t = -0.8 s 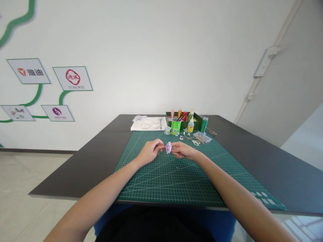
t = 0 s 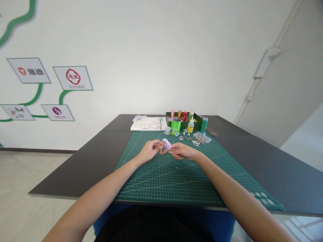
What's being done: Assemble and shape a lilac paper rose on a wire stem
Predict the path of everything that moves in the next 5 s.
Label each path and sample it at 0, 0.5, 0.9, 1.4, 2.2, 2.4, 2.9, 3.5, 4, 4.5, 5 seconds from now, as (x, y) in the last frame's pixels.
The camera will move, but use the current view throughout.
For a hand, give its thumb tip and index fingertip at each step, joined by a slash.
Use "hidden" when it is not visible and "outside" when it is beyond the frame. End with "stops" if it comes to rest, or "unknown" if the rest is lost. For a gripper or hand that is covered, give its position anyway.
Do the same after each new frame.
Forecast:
lilac paper rose on wire stem: (167, 144) (158, 135) (157, 132) (159, 133) (163, 135) (163, 135) (162, 135) (165, 143) (171, 152) (168, 145) (163, 139)
left hand: (166, 147)/(163, 149) (159, 139)/(159, 140) (158, 137)/(157, 138) (160, 137)/(160, 138) (163, 141)/(162, 140) (163, 141)/(161, 139) (163, 141)/(161, 141) (162, 146)/(162, 148) (166, 153)/(167, 155) (164, 146)/(164, 149) (160, 141)/(160, 143)
right hand: (168, 153)/(163, 154) (169, 147)/(161, 143) (173, 139)/(169, 137) (176, 141)/(172, 134) (163, 144)/(160, 144) (164, 143)/(162, 144) (165, 140)/(161, 142) (168, 143)/(163, 146) (171, 141)/(165, 140) (168, 148)/(165, 149) (166, 151)/(160, 153)

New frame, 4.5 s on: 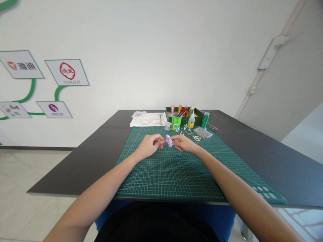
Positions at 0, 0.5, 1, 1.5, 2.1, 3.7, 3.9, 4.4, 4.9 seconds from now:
lilac paper rose on wire stem: (169, 141) (163, 135) (163, 134) (160, 130) (159, 128) (179, 117) (183, 119) (180, 128) (167, 137)
left hand: (165, 142)/(165, 145) (160, 137)/(160, 139) (163, 138)/(160, 139) (160, 135)/(158, 136) (159, 132)/(158, 133) (177, 119)/(177, 119) (182, 121)/(181, 122) (179, 128)/(178, 131) (166, 137)/(165, 141)
right hand: (169, 144)/(165, 145) (167, 147)/(161, 149) (167, 151)/(161, 153) (167, 148)/(161, 149) (173, 134)/(172, 134) (193, 125)/(190, 125) (179, 128)/(176, 125) (180, 133)/(176, 134) (174, 144)/(166, 145)

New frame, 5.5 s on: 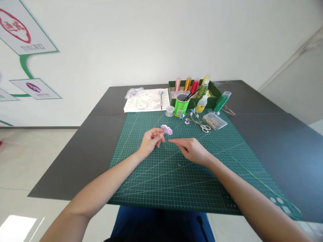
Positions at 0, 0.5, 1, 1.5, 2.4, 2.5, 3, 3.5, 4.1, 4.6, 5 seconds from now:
right hand: (178, 145)/(167, 143) (177, 142)/(168, 142) (177, 141)/(168, 140) (176, 140)/(166, 139) (176, 139)/(167, 137) (176, 139)/(167, 137) (178, 138)/(169, 136) (177, 138)/(168, 136) (176, 138)/(167, 136) (179, 137)/(170, 134) (179, 138)/(171, 135)

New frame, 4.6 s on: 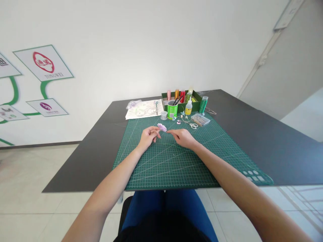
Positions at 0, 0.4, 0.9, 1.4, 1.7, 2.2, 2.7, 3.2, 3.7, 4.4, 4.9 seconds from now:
lilac paper rose on wire stem: (162, 127) (164, 128) (164, 126) (164, 129) (165, 133) (169, 141) (170, 144) (171, 145) (171, 143) (162, 133) (162, 133)
left hand: (161, 130)/(160, 130) (163, 130)/(162, 130) (163, 129)/(162, 129) (162, 132)/(162, 132) (163, 135)/(163, 136) (167, 142)/(166, 143) (169, 145)/(167, 145) (170, 147)/(168, 147) (170, 146)/(168, 145) (161, 134)/(160, 136) (160, 134)/(159, 136)
right hand: (172, 134)/(165, 132) (173, 135)/(166, 134) (171, 136)/(165, 137) (168, 139)/(164, 140) (168, 140)/(165, 141) (168, 140)/(164, 139) (169, 139)/(163, 135) (167, 139)/(164, 137) (169, 137)/(166, 137) (167, 139)/(165, 139) (167, 145)/(162, 144)

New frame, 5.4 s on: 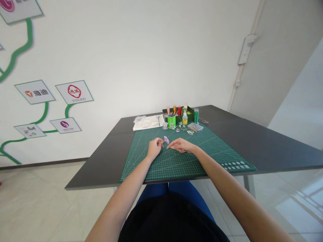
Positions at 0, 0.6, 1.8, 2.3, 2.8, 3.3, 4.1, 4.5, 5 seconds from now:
lilac paper rose on wire stem: (167, 140) (169, 142) (172, 146) stops
left hand: (163, 141)/(164, 142) (164, 143)/(166, 145) (167, 145)/(170, 147) stops
right hand: (170, 148)/(167, 149) (172, 145)/(170, 147) (172, 140)/(167, 139) stops

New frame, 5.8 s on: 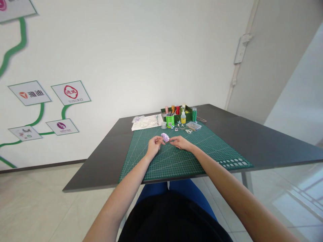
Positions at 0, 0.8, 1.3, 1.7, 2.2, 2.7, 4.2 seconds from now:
lilac paper rose on wire stem: (165, 137) (166, 137) (166, 137) (166, 138) (165, 137) (163, 136) (170, 144)
left hand: (164, 137)/(163, 140) (164, 139)/(163, 140) (165, 139)/(163, 141) (165, 139)/(164, 141) (163, 140)/(162, 141) (162, 138)/(161, 140) (165, 144)/(166, 146)

